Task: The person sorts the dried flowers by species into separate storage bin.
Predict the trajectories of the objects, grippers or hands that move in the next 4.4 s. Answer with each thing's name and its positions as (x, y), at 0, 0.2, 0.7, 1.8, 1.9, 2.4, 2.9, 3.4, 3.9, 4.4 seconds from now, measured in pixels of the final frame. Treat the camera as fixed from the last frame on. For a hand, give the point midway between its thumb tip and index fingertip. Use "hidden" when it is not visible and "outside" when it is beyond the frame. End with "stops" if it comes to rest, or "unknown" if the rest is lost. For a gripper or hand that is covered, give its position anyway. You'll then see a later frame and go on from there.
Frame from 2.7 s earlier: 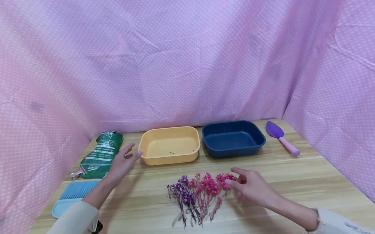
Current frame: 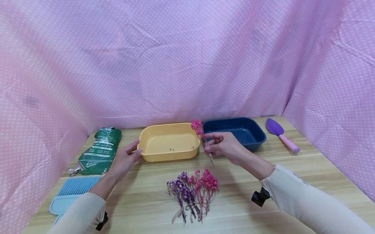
bright pink dried flower bundle: (200, 135) (193, 130) (182, 121) (177, 131) (177, 132) (177, 139) stops
right hand: (203, 143) (196, 138) (183, 128) (179, 138) (179, 138) (178, 134) (188, 134) (202, 148) (215, 162) (220, 183)

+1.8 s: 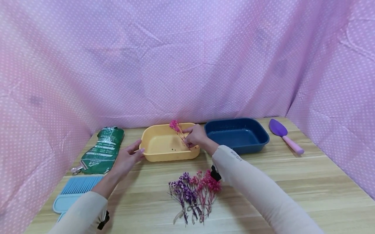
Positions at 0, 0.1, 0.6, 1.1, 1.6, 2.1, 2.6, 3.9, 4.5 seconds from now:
bright pink dried flower bundle: (179, 131) (179, 132) (179, 139) stops
bright pink dried flower bundle: (212, 189) (212, 189) (212, 189) (212, 189) (212, 189) (212, 189) (212, 189) (209, 182) (216, 180)
right hand: (181, 138) (181, 139) (180, 134) (191, 134) (204, 149) (217, 163) (223, 185) (212, 195) (219, 185)

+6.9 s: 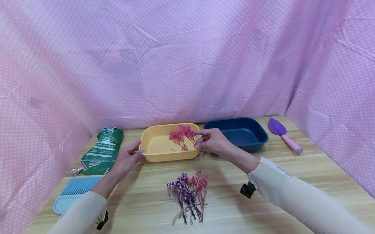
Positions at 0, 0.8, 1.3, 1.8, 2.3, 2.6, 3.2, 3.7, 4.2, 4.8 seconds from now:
bright pink dried flower bundle: (191, 137) (180, 134) (175, 145) (172, 148) stops
right hand: (192, 140) (178, 134) (181, 137) (182, 132) (204, 144) (211, 153) (211, 173) (208, 185) (198, 196) (201, 197)

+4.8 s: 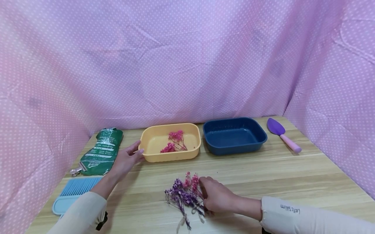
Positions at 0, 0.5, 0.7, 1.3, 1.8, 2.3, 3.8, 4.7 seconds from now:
light pink dried flower bundle: (195, 186) (195, 185) (197, 184) (200, 172) (208, 175) (204, 160) (180, 132) (180, 139)
purple dried flower bundle: (184, 190) (184, 190) (184, 190) (188, 181) (198, 190) stops
right hand: (201, 196) (206, 198) (207, 195) (205, 179) (216, 179) (210, 165) (181, 132) (181, 130)

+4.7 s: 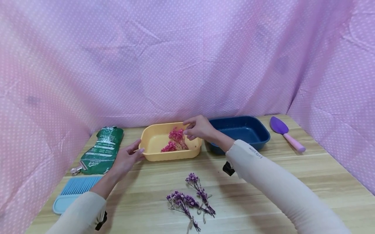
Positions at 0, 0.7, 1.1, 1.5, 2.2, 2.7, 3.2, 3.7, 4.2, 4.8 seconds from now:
purple dried flower bundle: (183, 205) (183, 205) (183, 205) (183, 205) (183, 205) (183, 205) (183, 205) (186, 200) (177, 201) (182, 189)
left hand: (139, 145) (139, 145) (133, 147) (137, 158) (147, 179) (157, 205) (169, 214) (185, 209) (176, 208) (187, 190)
right hand: (182, 129) (216, 134) (241, 134) (251, 136) (263, 132) stops

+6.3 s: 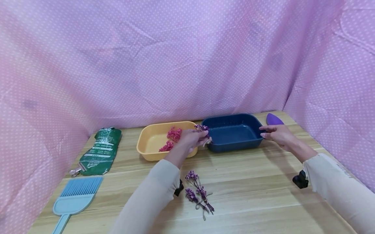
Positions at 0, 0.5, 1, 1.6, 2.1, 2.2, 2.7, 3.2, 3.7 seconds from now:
purple dried flower bundle: (204, 133) (209, 132) (218, 134) stops
left hand: (206, 133) (206, 130) (206, 130) (184, 145) (172, 172) (172, 177) (181, 195) (196, 198) (189, 206)

